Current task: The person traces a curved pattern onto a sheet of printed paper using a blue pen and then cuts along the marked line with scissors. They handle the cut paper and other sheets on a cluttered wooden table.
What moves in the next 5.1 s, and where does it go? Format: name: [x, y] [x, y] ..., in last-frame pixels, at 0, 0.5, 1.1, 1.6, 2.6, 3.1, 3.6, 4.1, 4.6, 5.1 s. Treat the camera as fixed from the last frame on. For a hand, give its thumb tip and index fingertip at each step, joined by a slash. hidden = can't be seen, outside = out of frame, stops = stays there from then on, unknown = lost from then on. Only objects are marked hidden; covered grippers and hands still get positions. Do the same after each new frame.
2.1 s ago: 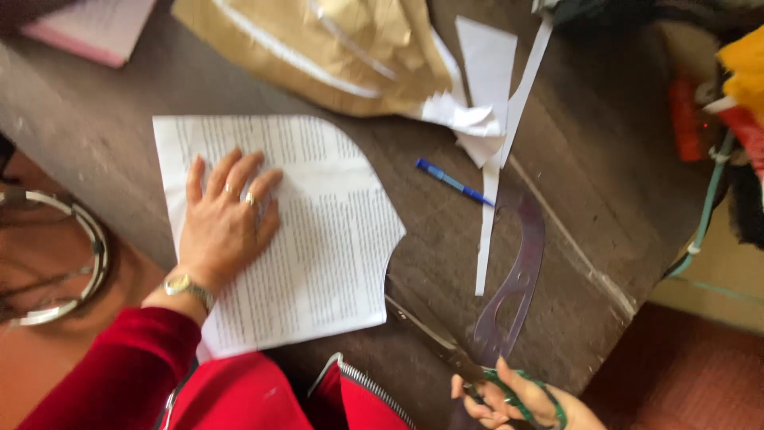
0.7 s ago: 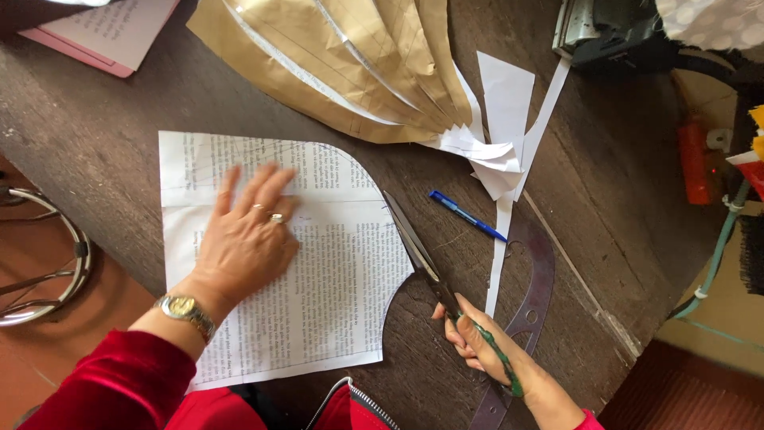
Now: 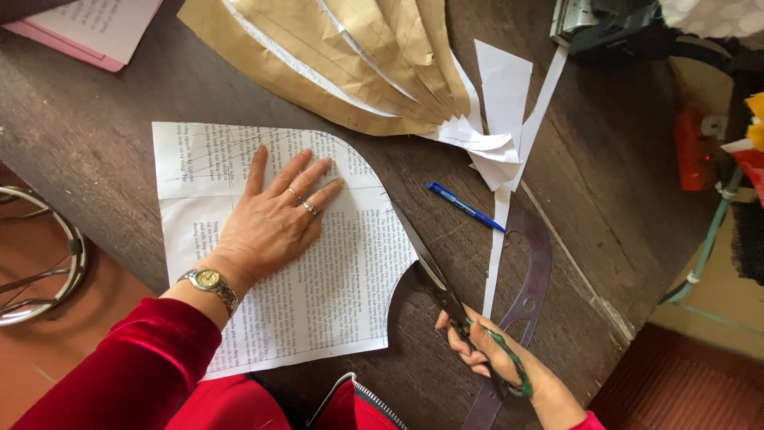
large scissors with green handles: [451, 303] [447, 296] [447, 297] [446, 294] [448, 289] [452, 284] [451, 284] [452, 285] [452, 283] [445, 270]
right hand: [471, 319]/[436, 326] [459, 307]/[427, 316] [458, 309]/[431, 313] [456, 308]/[432, 319] [455, 307]/[439, 318] [455, 300]/[438, 306] [452, 300]/[444, 313] [457, 297]/[445, 316] [448, 293]/[456, 311] [444, 280]/[445, 305]

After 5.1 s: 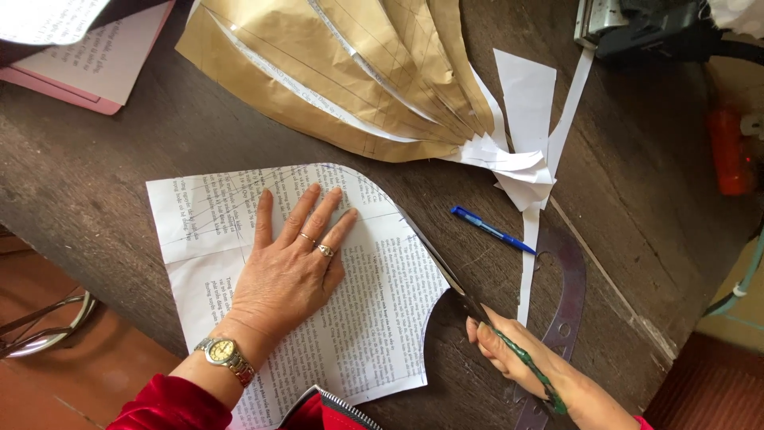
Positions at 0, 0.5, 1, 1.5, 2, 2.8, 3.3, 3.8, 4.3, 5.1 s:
large scissors with green handles: [474, 309] [471, 305] [508, 311] [523, 326] [481, 303] [470, 302] [471, 300] [472, 297] [470, 282] [465, 277]
right hand: [475, 323]/[475, 347] [470, 323]/[459, 330] [513, 331]/[498, 342] [551, 355]/[526, 365] [496, 322]/[475, 336] [476, 321]/[466, 333] [478, 315]/[469, 334] [471, 310]/[483, 333] [472, 292]/[475, 317] [465, 288]/[473, 315]

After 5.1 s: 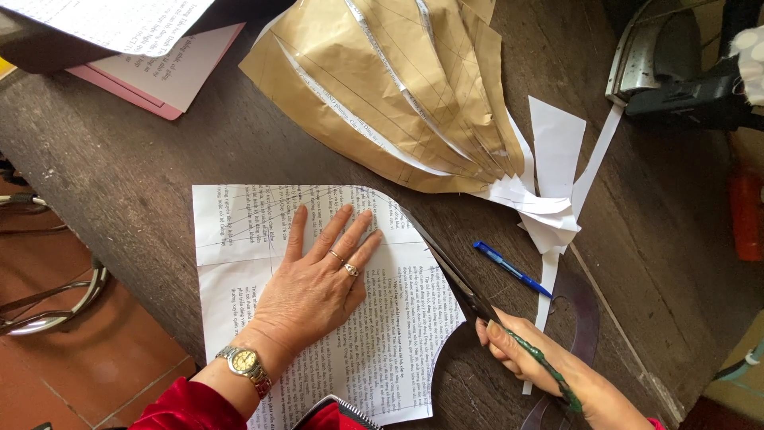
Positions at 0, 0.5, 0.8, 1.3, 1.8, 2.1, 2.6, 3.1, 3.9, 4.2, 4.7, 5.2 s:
large scissors with green handles: [483, 309] [485, 307] [487, 307] [490, 303] [487, 289] [491, 285] [488, 271] [490, 268] [472, 346] [466, 311] [466, 305] [470, 304]
printed paper pattern piece with curved edge: [322, 307] [322, 307] [322, 307] [322, 307] [322, 307] [322, 307] [322, 307] [322, 307] [295, 315] [297, 309] [303, 306] [303, 306]
left hand: [366, 282]/[380, 235] [366, 282]/[379, 235] [365, 283]/[379, 235] [367, 286]/[379, 235] [366, 283]/[379, 235] [367, 284]/[380, 234] [365, 281]/[377, 232] [362, 278]/[376, 232] [343, 316]/[356, 254] [345, 296]/[349, 241] [347, 289]/[352, 237] [346, 290]/[351, 237]
right hand: [484, 320]/[488, 348] [483, 322]/[495, 343] [486, 320]/[499, 343] [488, 317]/[510, 337] [486, 304]/[511, 326] [491, 300]/[516, 317] [491, 290]/[512, 307] [488, 287]/[512, 299] [481, 351]/[467, 370] [473, 317]/[475, 348] [475, 313]/[474, 341] [473, 314]/[481, 339]

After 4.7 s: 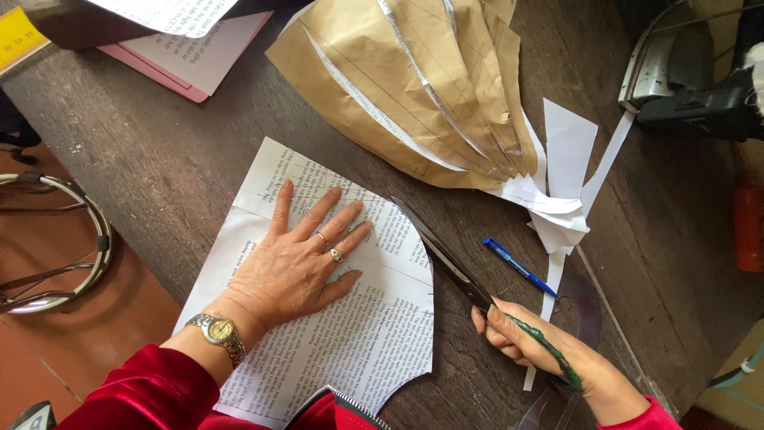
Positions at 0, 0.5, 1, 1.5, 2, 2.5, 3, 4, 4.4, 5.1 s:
large scissors with green handles: [479, 297] [482, 296] [485, 288] [485, 279] [487, 276] [486, 270] [529, 307] [624, 354] [643, 364] [643, 364]
thin curved paper sliver: hidden hidden hidden hidden hidden hidden [413, 218] [413, 218] [407, 213] [560, 201]
right hand: [485, 307]/[482, 335] [483, 308]/[489, 333] [486, 303]/[501, 325] [487, 295]/[498, 319] [491, 294]/[501, 312] [488, 290]/[492, 300] [514, 318]/[527, 329] [589, 348]/[620, 349] [413, 229]/[422, 221] [573, 196]/[571, 192]

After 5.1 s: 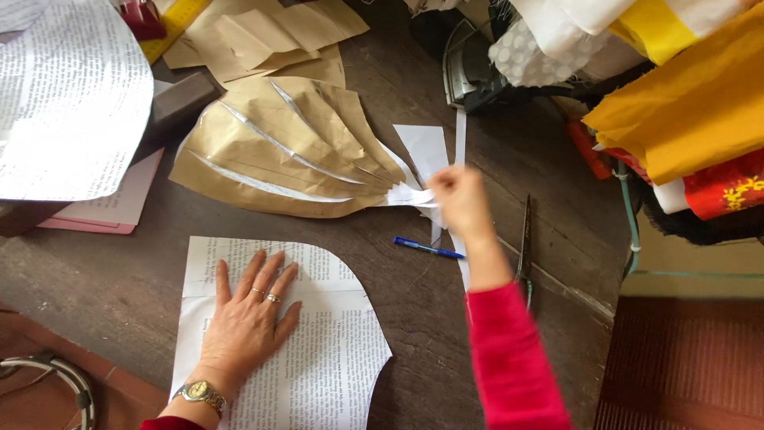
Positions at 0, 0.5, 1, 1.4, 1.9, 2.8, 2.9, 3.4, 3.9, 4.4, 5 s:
printed paper pattern piece with curved edge: [278, 340] [278, 340] [278, 340] [285, 327] [290, 341] [327, 326] [325, 325] [312, 330] [318, 322] stops
blue pen: [430, 248] [430, 248] [430, 246] [428, 241] [443, 241] stops
thin curved paper sliver: [427, 189] [432, 171] stops
left hand: [299, 306]/[295, 265] [301, 308]/[296, 267] [290, 291]/[289, 256] [264, 261]/[252, 225] [254, 256]/[247, 244] [228, 286]/[221, 286] [246, 285]/[240, 277] [327, 330]/[318, 285] [324, 332]/[315, 281] [325, 331]/[319, 282] [326, 331]/[322, 280]
right hand: [430, 182]/[429, 180] [461, 194]/[458, 197] [436, 257]/[434, 245] [427, 255]/[426, 249] [373, 278]/[373, 261] [408, 275]/[409, 267] [405, 274]/[409, 266] [317, 286]/[308, 261] [376, 276]/[376, 258] [401, 274]/[397, 265] [453, 247]/[452, 241]

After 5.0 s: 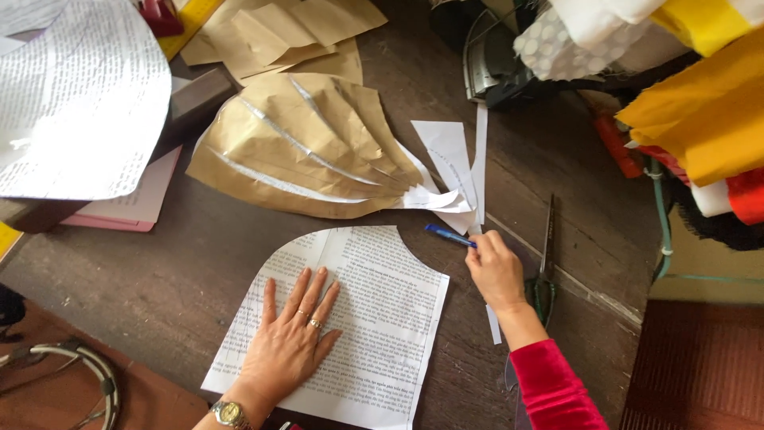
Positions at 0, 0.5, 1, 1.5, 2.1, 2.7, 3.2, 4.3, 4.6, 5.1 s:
printed paper pattern piece with curved edge: [338, 325] [338, 325] [338, 325] [338, 325] [338, 325] [338, 325] [338, 325] [345, 333] [348, 341] [372, 279]
blue pen: [458, 238] [414, 251] [395, 241] [392, 240] [392, 241] [393, 240] [398, 235] [502, 275] [502, 275] hidden
left hand: [342, 334]/[339, 282] [344, 336]/[337, 284] [338, 302]/[337, 269] [327, 284]/[334, 257] [327, 285]/[333, 259] [326, 285]/[333, 259] [329, 282]/[336, 253] [282, 316]/[255, 285] [289, 301]/[279, 305] [247, 139]/[232, 122]
right hand: [473, 249]/[472, 242] [403, 243]/[390, 234] [372, 235]/[370, 232] [371, 236]/[367, 232] [370, 235]/[368, 231] [370, 237]/[368, 234] [382, 230]/[377, 242] [443, 258]/[453, 238] [394, 262]/[399, 225] [451, 243]/[443, 234]

